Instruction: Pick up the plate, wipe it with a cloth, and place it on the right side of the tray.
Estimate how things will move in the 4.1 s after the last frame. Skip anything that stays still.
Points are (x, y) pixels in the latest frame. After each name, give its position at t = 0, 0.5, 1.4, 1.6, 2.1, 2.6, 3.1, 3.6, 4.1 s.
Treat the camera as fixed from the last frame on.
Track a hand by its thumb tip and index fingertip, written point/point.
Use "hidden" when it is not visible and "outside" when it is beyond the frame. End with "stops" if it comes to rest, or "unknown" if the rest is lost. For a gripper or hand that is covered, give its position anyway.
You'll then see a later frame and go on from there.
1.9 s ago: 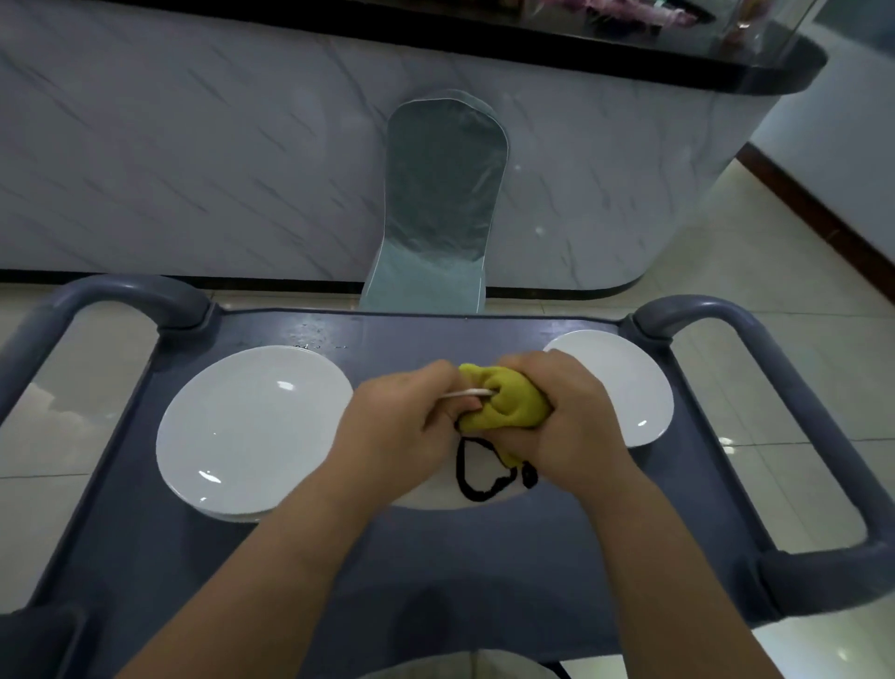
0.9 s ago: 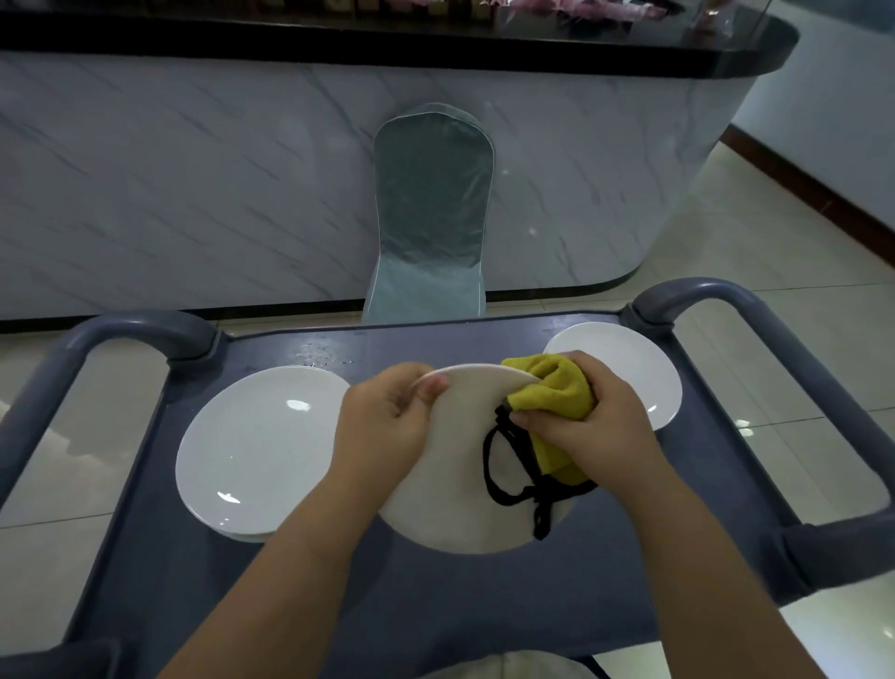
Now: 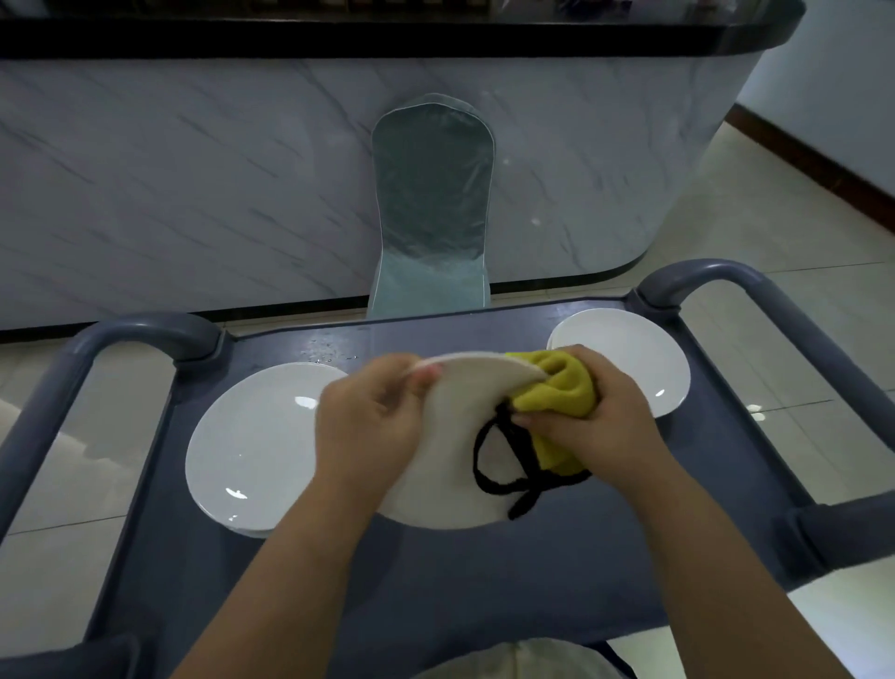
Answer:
white round plate: (454, 440) (467, 369) (482, 426) (475, 431) (407, 423) (483, 429) (479, 369) (474, 381) (464, 364)
yellow cloth with black trim: (552, 409) (566, 412) (576, 397) (548, 384) (469, 382) (571, 385) (573, 408) (565, 329) (553, 326)
left hand: (424, 357)/(433, 368) (351, 337)/(385, 357) (484, 343)/(475, 358) (479, 347)/(479, 361) (411, 350)/(402, 365) (462, 360)/(455, 380) (375, 364)/(391, 399) (409, 298)/(422, 318) (445, 283)/(442, 286)
right hand: (510, 418)/(532, 369) (528, 382)/(556, 351) (527, 399)/(549, 362) (506, 396)/(528, 356) (432, 395)/(454, 357) (522, 396)/(540, 351) (537, 371)/(558, 353) (522, 331)/(542, 284) (518, 334)/(536, 295)

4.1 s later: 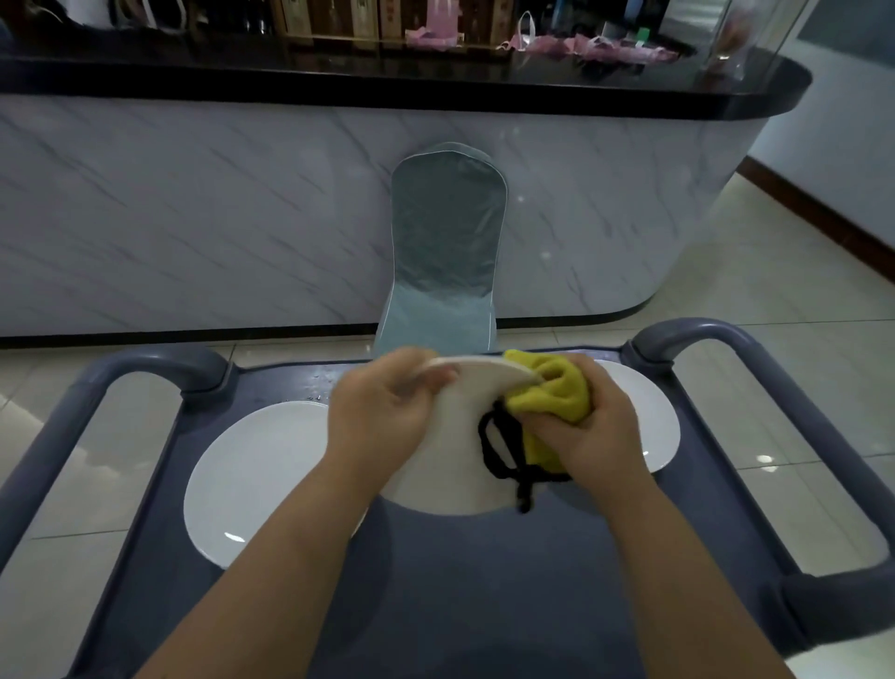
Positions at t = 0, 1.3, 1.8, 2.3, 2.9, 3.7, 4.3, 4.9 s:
white round plate: (459, 434) (480, 401) (460, 374) (452, 362) (493, 428) (502, 422) (447, 405) (461, 453)
yellow cloth with black trim: (545, 403) (541, 431) (549, 411) (512, 414) (503, 356) (512, 360) (523, 464) (554, 440)
left hand: (445, 358)/(443, 359) (440, 407)/(448, 402) (447, 415)/(439, 377) (442, 412)/(435, 363) (469, 482)/(473, 405) (460, 469)/(464, 400) (427, 440)/(423, 406) (423, 503)/(430, 433)
right hand: (511, 409)/(531, 370) (516, 439)/(526, 400) (539, 384)/(542, 355) (499, 420)/(491, 386) (496, 345)/(476, 322) (495, 325)/(475, 311) (526, 449)/(517, 416) (546, 401)/(535, 376)

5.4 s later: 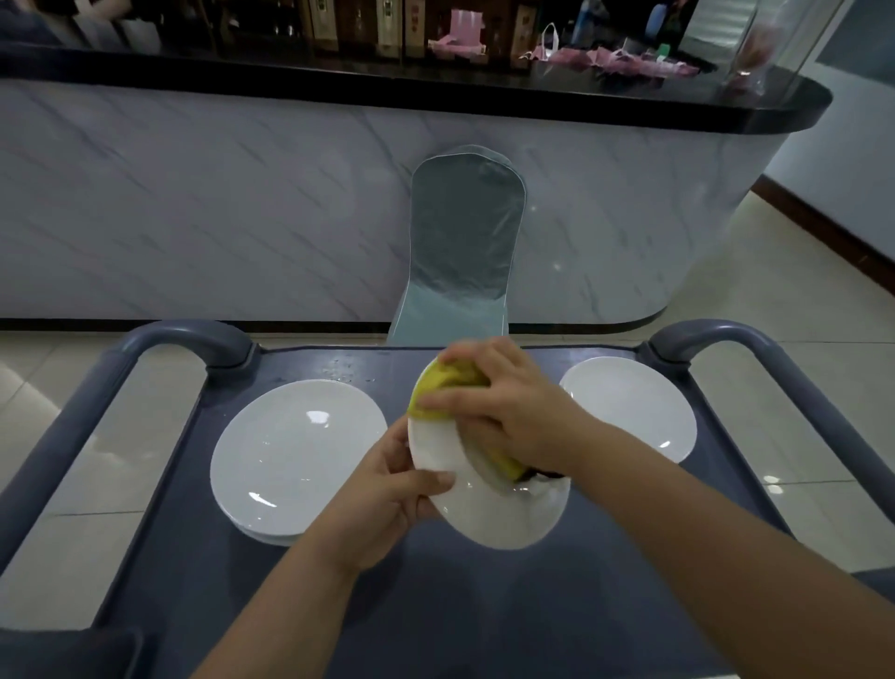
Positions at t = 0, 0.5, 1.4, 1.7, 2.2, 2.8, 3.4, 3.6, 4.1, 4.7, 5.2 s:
white round plate: (487, 455) (463, 447) (465, 405) (484, 415) (514, 426) (532, 460) (512, 441) (527, 456) (525, 459) (553, 449) (637, 366)
yellow cloth with black trim: (468, 406) (525, 513) (497, 461) (508, 392) (534, 401) (577, 451) (579, 481) (560, 412) (561, 428) (572, 455) (752, 485)
left hand: (452, 482)/(456, 419) (442, 480)/(430, 428) (436, 456)/(428, 397) (461, 468)/(454, 400) (497, 480)/(488, 412) (493, 481)/(495, 428) (487, 477)/(479, 419) (501, 498)/(499, 436) (500, 511)/(498, 445) (527, 489)/(523, 428) (618, 379)/(648, 355)
right hand: (460, 404)/(427, 400) (526, 468)/(522, 442) (497, 468)/(478, 441) (506, 398)/(490, 367) (533, 398)/(516, 370) (575, 444)/(559, 412) (580, 495)/(557, 455) (560, 412)/(549, 375) (563, 431)/(547, 398) (575, 480)/(552, 446) (749, 482)/(733, 446)

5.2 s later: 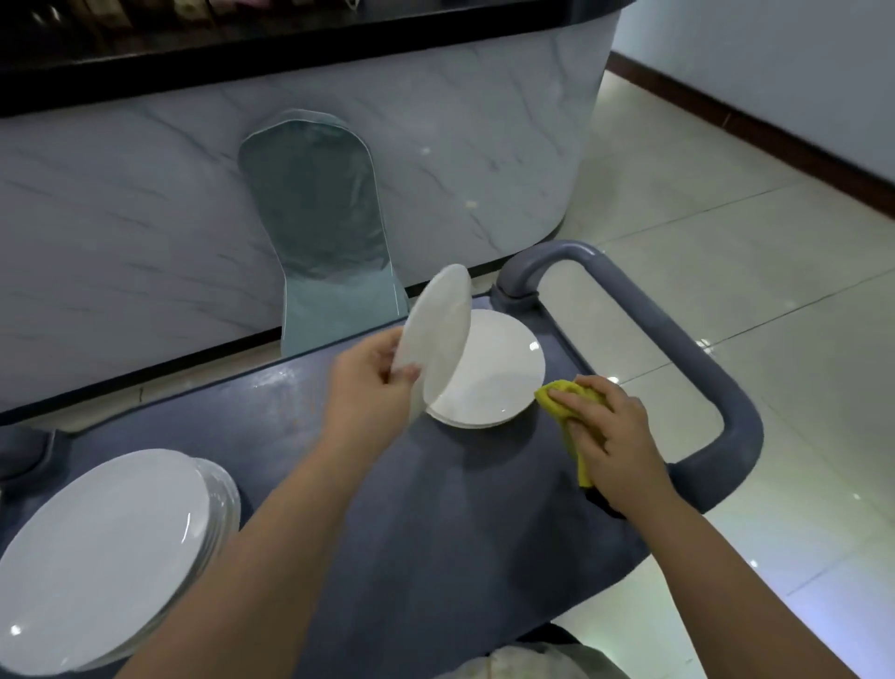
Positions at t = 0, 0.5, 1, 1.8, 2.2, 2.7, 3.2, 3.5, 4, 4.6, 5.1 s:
white round plate: (432, 343) (464, 340) (473, 368) (488, 356) stops
white round plate: (101, 561) (101, 561) (101, 561) (101, 561) (109, 557) outside outside (68, 544) (128, 526) (184, 469) (222, 414)
yellow cloth with black trim: (573, 423) (603, 398) (556, 418) (240, 531) (206, 546) (202, 515) (185, 501) outside (123, 452) (143, 477) (212, 448)
left hand: (411, 365)/(426, 333) (459, 397)/(488, 358) (479, 430)/(500, 398) (3, 678)/outside (65, 633)/outside outside outside outside (87, 628)/(70, 555) (125, 566)/(119, 485) (171, 497)/(158, 426)
right hand: (573, 419)/(549, 390) (596, 385)/(579, 359) (549, 408)/(532, 384) (229, 516)/(189, 509) (202, 526)/(151, 528) (197, 496)/(149, 490) (186, 473)/(144, 453) outside (136, 464)/(92, 433) (173, 511)/(120, 472) (238, 478)/(191, 449)

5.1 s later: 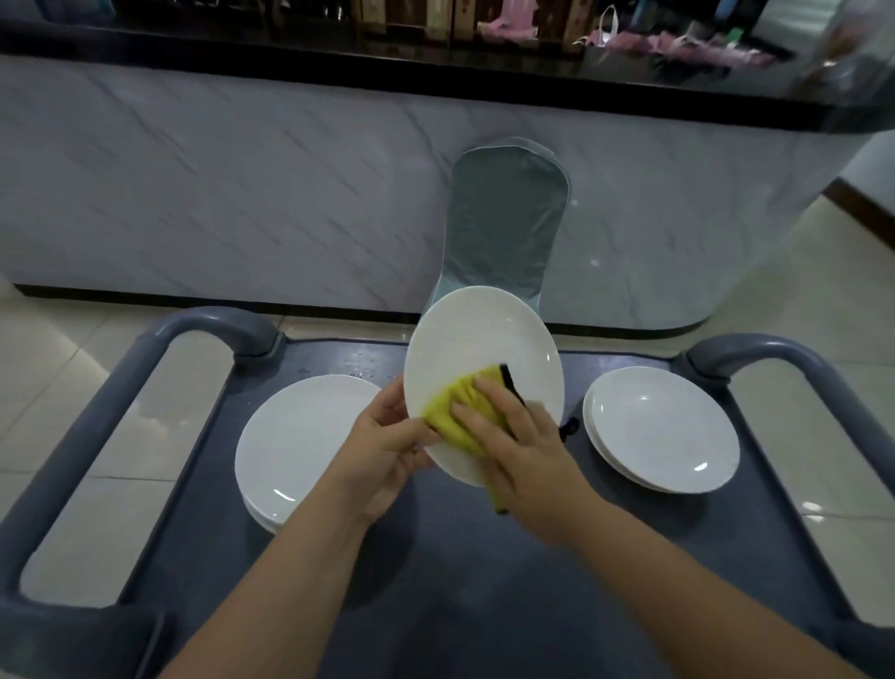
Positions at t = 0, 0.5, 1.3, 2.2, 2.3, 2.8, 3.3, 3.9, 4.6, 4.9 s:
white round plate: (484, 386) (516, 374) (626, 400) (647, 530) (655, 535) (676, 532) (679, 511) (665, 510) (682, 522) (654, 507)
yellow cloth with black trim: (473, 413) (500, 385) (618, 336) (680, 447) (681, 458) (738, 466) (758, 459) (744, 453) (714, 460) (723, 483)
left hand: (441, 440)/(448, 376) (472, 429)/(475, 363) (595, 468)/(597, 392) (641, 450)/(612, 474) (668, 466)/(629, 484) (648, 466)/(633, 499) (654, 443)/(621, 473) (634, 453)/(608, 438) (674, 461)/(650, 468) (637, 434)/(615, 438)
right hand: (483, 448)/(459, 406) (512, 420)/(486, 386) (626, 366)/(611, 316) (666, 518)/(665, 396) (671, 508)/(659, 413) (691, 489)/(714, 444) (708, 480)/(737, 429) (695, 459)/(730, 428) (687, 485)/(698, 433) (676, 488)/(700, 453)

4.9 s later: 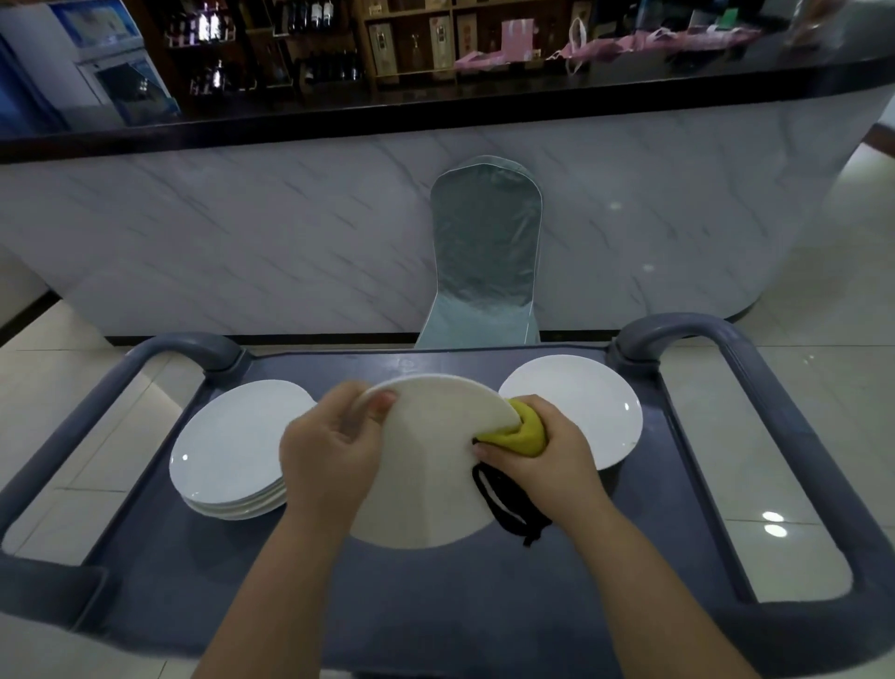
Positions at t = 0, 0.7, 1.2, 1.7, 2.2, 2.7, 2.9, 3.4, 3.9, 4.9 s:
white round plate: (429, 461) (437, 479) (421, 460) (445, 496) (422, 441) (418, 392) (431, 419) (427, 403) (442, 426) (427, 410)
yellow cloth with black trim: (516, 441) (478, 408) (503, 421) (494, 433) (508, 473) (512, 433) (530, 410) (495, 460) (466, 422) (497, 420)
left hand: (384, 391)/(384, 398) (403, 406)/(406, 416) (339, 404)/(348, 435) (442, 419)/(429, 419) (328, 396)/(342, 442) (313, 376)/(341, 407) (348, 363)/(361, 389) (350, 429)/(373, 423) (410, 406)/(429, 412) (402, 437)/(412, 414)
right hand: (471, 447)/(496, 415) (447, 428)/(467, 387) (458, 430)/(480, 393) (462, 447)/(479, 421) (472, 453)/(487, 433) (479, 409)/(500, 383) (487, 400)/(513, 374) (464, 432)/(488, 419) (468, 423)/(463, 396) (492, 423)/(481, 402)

